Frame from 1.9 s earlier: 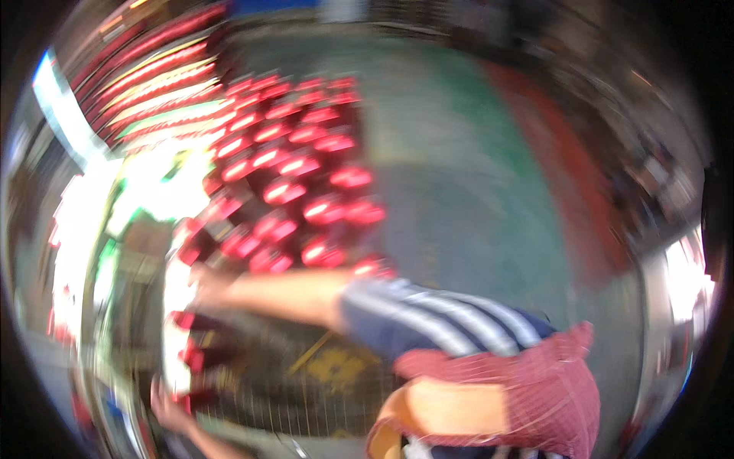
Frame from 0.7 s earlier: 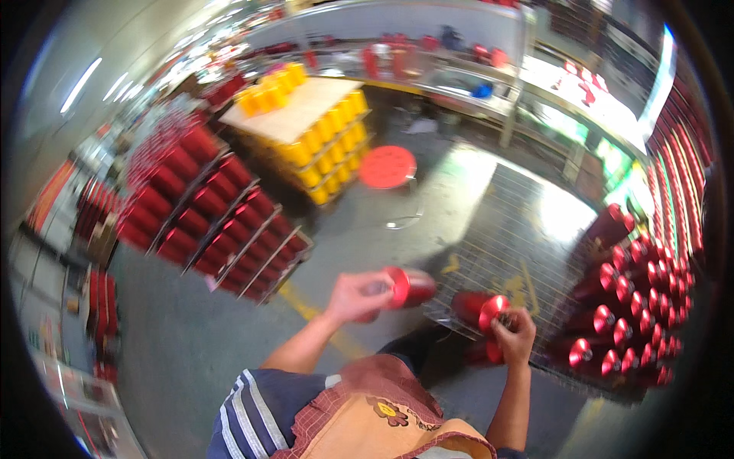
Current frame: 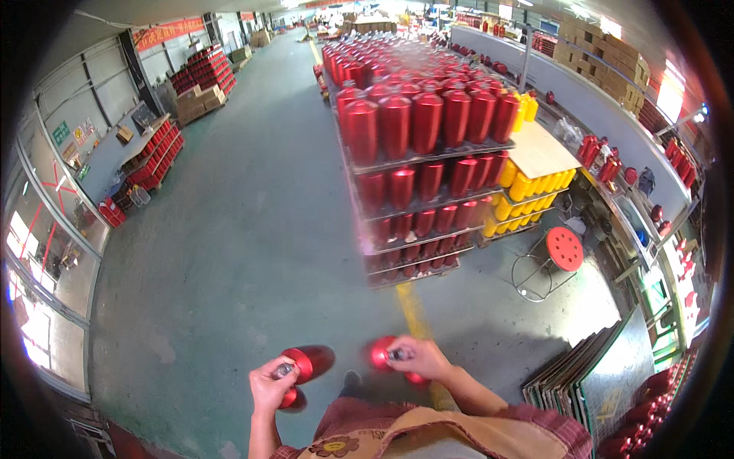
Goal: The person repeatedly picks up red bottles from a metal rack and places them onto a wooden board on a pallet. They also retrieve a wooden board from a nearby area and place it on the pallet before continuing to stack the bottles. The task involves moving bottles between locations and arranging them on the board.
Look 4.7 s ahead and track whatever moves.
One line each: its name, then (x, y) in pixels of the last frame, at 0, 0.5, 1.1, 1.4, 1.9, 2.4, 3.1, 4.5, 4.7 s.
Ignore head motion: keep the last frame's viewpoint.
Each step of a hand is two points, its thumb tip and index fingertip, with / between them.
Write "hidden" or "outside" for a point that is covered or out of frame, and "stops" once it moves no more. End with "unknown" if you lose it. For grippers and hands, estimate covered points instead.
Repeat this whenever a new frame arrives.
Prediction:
tall red bottle: (384, 353) (261, 240) (305, 130) (361, 94) (383, 105) (390, 111) stops
tall red bottle: (415, 374) (274, 243) (288, 116) (318, 83) (349, 94) (361, 86) hidden (411, 91) (408, 92)
tall red bottle: (307, 363) (207, 234) (269, 113) (290, 95) (293, 97) (298, 98) (307, 91) (308, 98) (308, 97)
tall red bottle: (291, 399) (202, 262) (253, 124) (272, 101) (275, 101) (279, 101) (291, 88) (290, 97) (289, 97)
left hand: (297, 369)/(293, 365) (194, 243)/(190, 237) (252, 114)/(254, 107) (277, 92)/(280, 88) (284, 92)/(288, 89) (288, 91)/(291, 89) (300, 84)/(305, 80) (300, 92)/(304, 89) (300, 92)/(304, 88)
right hand: (391, 363)/(392, 352) (258, 229)/(258, 222) (291, 112)/(297, 107) (339, 67)/(345, 67) (368, 75)/(374, 76) (384, 62)/(390, 65) (367, 78)/(383, 72) (415, 89)/(427, 92) (413, 88)/(424, 92)

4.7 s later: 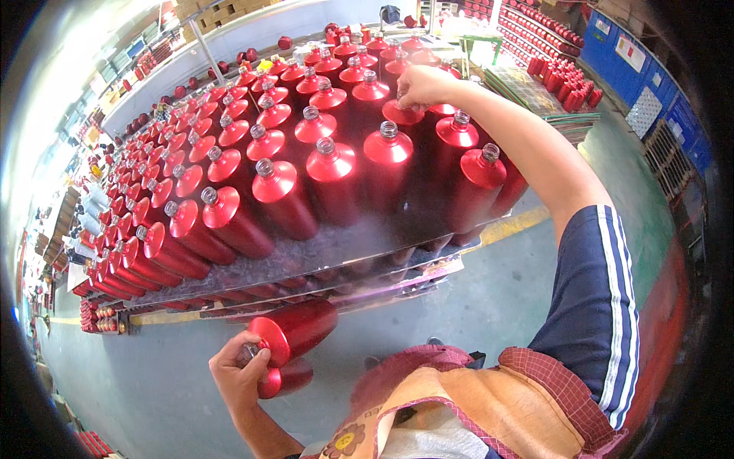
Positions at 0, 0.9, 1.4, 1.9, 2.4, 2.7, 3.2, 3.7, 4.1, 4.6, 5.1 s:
tall red bottle: (388, 166) (364, 134) (365, 139) (365, 139) (362, 135) (356, 129) (398, 114) stops
tall red bottle: (404, 117) (440, 106) stops
tall red bottle: (292, 330) (280, 347) (281, 352) (274, 362) (276, 363) (274, 366) (307, 335) (406, 173) (403, 160) (398, 144) (398, 144)
tall red bottle: (284, 378) (284, 395) (288, 398) (284, 407) (289, 407) (288, 412) (307, 386) (378, 230) (378, 209) (432, 202) (431, 182)
tall red bottle: (315, 130) (315, 130) (313, 129) (308, 131) (354, 118) stops
left hand: (265, 352)/(257, 339) (256, 372)/(247, 361) (258, 377)/(249, 367) (253, 387)/(244, 377) (254, 387)/(244, 378) (252, 391)/(242, 383) (279, 364)/(272, 355) (406, 147)/(404, 147) (405, 131)/(379, 120) (466, 134)/(443, 116) (424, 225)/(378, 185)
right hand: (400, 107)/(404, 102) (353, 116)/(359, 106) (318, 121)/(323, 104) (302, 127)/(305, 115) (359, 121)/(362, 113) (353, 113)/(356, 105) (435, 90)/(427, 76) (508, 219)/(506, 172) (481, 221)/(504, 176) (448, 213)/(493, 180) (453, 228)/(494, 198)

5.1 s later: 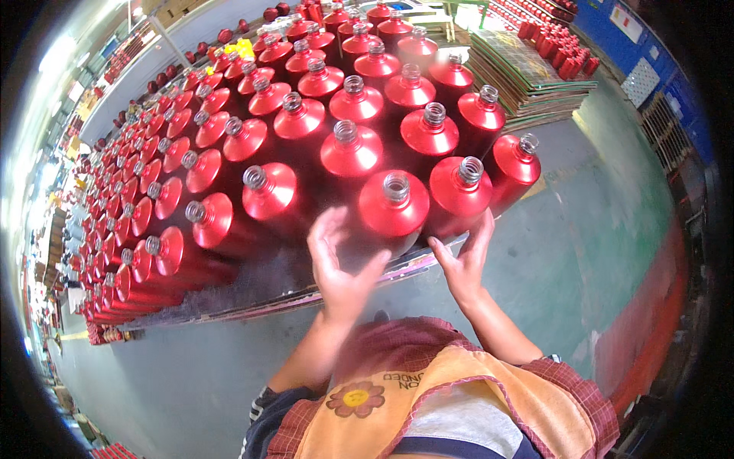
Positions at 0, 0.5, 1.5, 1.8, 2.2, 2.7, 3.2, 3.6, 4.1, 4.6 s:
tall red bottle: (393, 211) (393, 211) (371, 225) (366, 230) (371, 232) (337, 244) (359, 215) (356, 229) (373, 297) (346, 255)
tall red bottle: (459, 195) (459, 195) (459, 195) (459, 195) (459, 195) (459, 195) (452, 196) (462, 213) (482, 267) (458, 236)
left hand: (389, 253)/(330, 209) (325, 228)/(285, 190) (414, 265)/(334, 243) (408, 257)/(352, 236) (407, 255)/(351, 236) (375, 262)/(324, 254) (365, 235)/(316, 200) (346, 231)/(336, 206) (296, 246)/(309, 229) (343, 144)/(352, 125)
right hand: (431, 240)/(480, 203) (547, 156)/(532, 134) (418, 59)/(405, 72) (417, 62)/(404, 75) (416, 62)/(407, 77) (426, 80)/(396, 59) (481, 190)/(458, 164) (483, 225)/(479, 192) (526, 217)/(502, 200) (460, 109)/(426, 115)

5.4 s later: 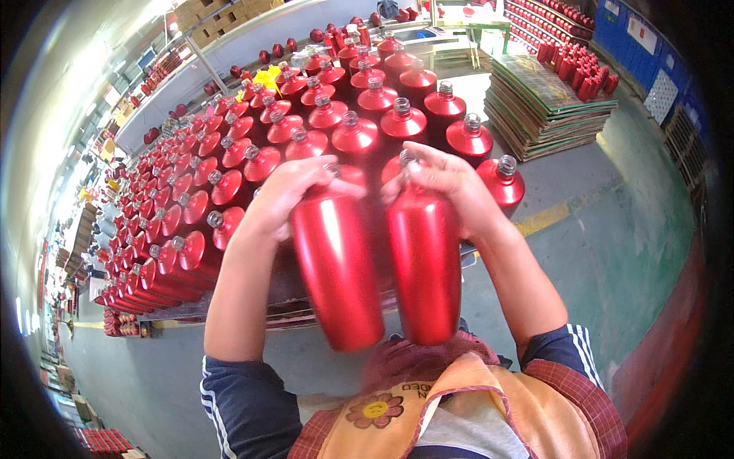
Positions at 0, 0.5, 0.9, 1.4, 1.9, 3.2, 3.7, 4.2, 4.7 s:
tall red bottle: (337, 269) (405, 379) (563, 331) (575, 171) (571, 153) (550, 81) stops
tall red bottle: (424, 264) (613, 206) (586, 149) (544, 89) (526, 85) (566, 84) stops
left hand: (325, 171)/(340, 165) (344, 381)/(258, 330) (618, 304)/(502, 326) (594, 112)/(544, 125) (578, 121)/(545, 138) (552, 74)/(549, 66) (522, 67)/(521, 69) (476, 49)/(476, 53) (450, 53)/(450, 55)
right hand: (411, 164)/(402, 146) (631, 182)/(596, 151) (584, 107)/(552, 95) (535, 53)/(518, 50) (514, 54)/(501, 53) (567, 82)/(568, 81) (581, 87)/(586, 83) (542, 54)/(542, 50) (507, 77)/(509, 80)

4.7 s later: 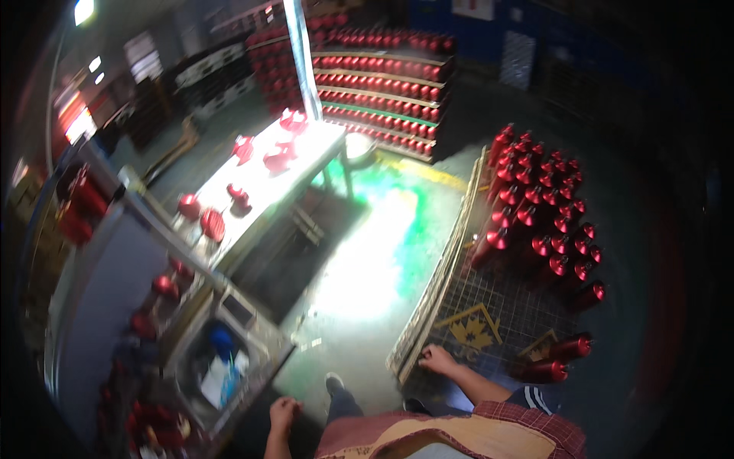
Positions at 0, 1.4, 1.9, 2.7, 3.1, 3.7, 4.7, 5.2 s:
round flat red bottle: hidden (262, 132) (254, 158) (227, 205) (220, 235) (220, 235) hidden hidden
round flat red bottle: hidden (302, 95) (295, 90) (265, 68) (265, 68) (265, 68) hidden hidden
left hand: (294, 399)/(296, 400) (265, 178)/(265, 180) (260, 141)/(248, 140) (225, 152)/(215, 152) (276, 150)/(274, 153) (333, 61)/(322, 68) (533, 281)/(587, 377) (368, 8)/outside
right hand: (420, 362)/(424, 354) (308, 130)/(310, 124) (318, 130)/(314, 129) (321, 101)/(316, 95) (292, 81)/(284, 78) (237, 139)/(223, 150) unknown

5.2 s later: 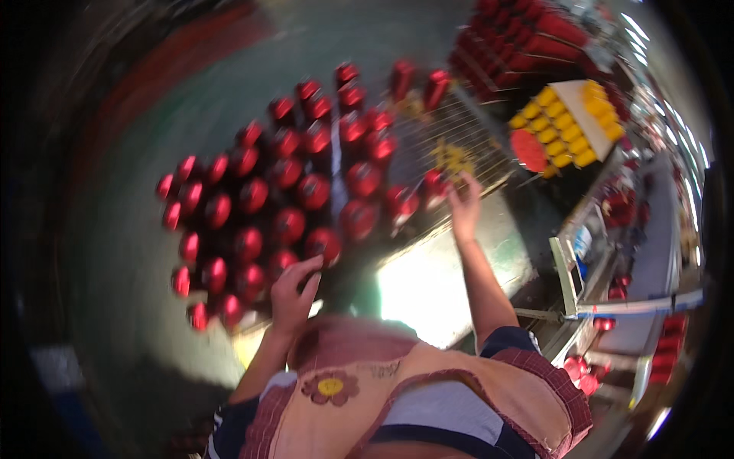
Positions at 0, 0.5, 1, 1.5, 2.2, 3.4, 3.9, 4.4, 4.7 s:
tall red bottle: (431, 190) (425, 231) hidden hidden hidden hidden hidden hidden hidden
left hand: (316, 279)/(316, 266) (280, 411)/(278, 405) outside/(226, 457) (186, 436)/(184, 432) (144, 437)/(145, 436) outside outside unknown
right hand: (449, 189)/(458, 176) (318, 350)/(308, 344) (231, 380)/(223, 376) (167, 353)/(162, 355) (129, 391)/(129, 392) outside outside unknown

